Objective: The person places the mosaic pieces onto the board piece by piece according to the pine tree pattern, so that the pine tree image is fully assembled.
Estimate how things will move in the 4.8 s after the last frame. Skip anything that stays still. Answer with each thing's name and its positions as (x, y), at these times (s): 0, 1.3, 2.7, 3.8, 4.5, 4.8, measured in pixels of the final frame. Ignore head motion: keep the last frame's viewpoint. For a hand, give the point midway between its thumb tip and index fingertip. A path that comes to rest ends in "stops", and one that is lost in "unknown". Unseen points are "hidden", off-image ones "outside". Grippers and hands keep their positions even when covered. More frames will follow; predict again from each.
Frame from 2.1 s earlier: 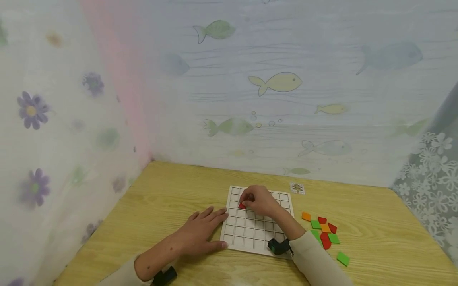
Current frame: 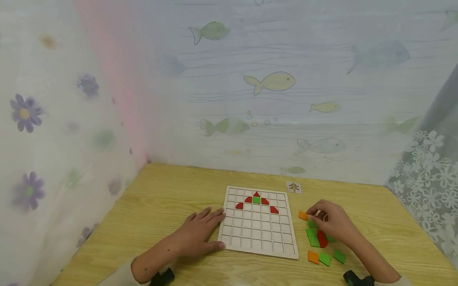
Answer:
green square mosaic piece: (312, 225) (302, 216) (253, 205) (247, 206) stops
right hand: (305, 217) (298, 213) (252, 202) (246, 204) (255, 207) (266, 210)

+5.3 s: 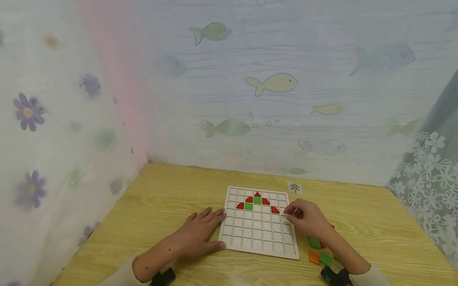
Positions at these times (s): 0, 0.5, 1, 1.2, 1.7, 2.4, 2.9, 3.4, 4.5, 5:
green square mosaic piece: (311, 234) (311, 234) (311, 234) (310, 233) (311, 233) (305, 227) (289, 213) (277, 207) (266, 208) (267, 209)
right hand: (284, 216) (295, 221) (304, 227) (306, 230) (308, 232) (301, 222) (287, 209) (275, 203) (264, 205) (264, 205)

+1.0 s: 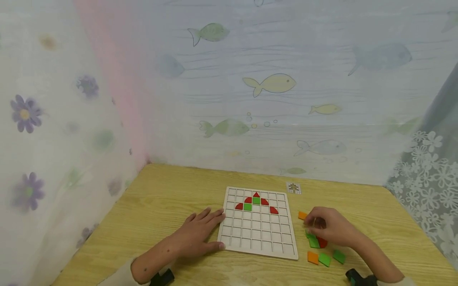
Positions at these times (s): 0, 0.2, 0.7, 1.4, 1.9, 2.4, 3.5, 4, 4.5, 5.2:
green square mosaic piece: (309, 234) (309, 233) (310, 233) (303, 227) (288, 213) (276, 207) (265, 209) stops
right hand: (303, 227) (305, 230) (306, 232) (300, 222) (286, 210) (274, 203) (263, 205) (263, 206) (275, 206) (294, 210)

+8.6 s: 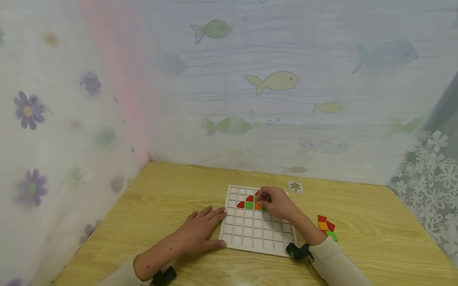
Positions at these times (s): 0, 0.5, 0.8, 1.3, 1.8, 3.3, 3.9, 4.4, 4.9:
right hand: (256, 202) (256, 204) (257, 205) (269, 206) (288, 208) (317, 218) stops

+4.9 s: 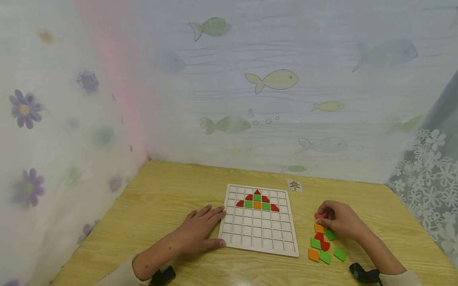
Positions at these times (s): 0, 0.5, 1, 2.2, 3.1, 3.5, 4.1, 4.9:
red quarter-circle mosaic piece: (319, 216) (322, 214) (312, 216) (280, 212) (266, 213) stops
right hand: (314, 218) (314, 216) (309, 212) (279, 211) (265, 211) (264, 212) (266, 213) (284, 208)

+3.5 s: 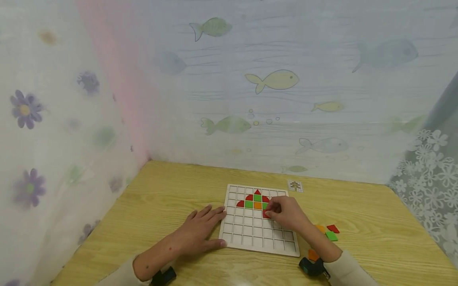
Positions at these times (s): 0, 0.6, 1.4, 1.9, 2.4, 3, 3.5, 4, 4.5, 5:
red quarter-circle mosaic piece: (333, 229) (333, 229) hidden hidden hidden (332, 227) (334, 224) (326, 217) (312, 216) (293, 214)
right hand: (265, 213) (267, 214) (285, 209) (303, 214) (318, 216) (329, 227) (327, 228) (318, 218) (305, 217) (290, 214)

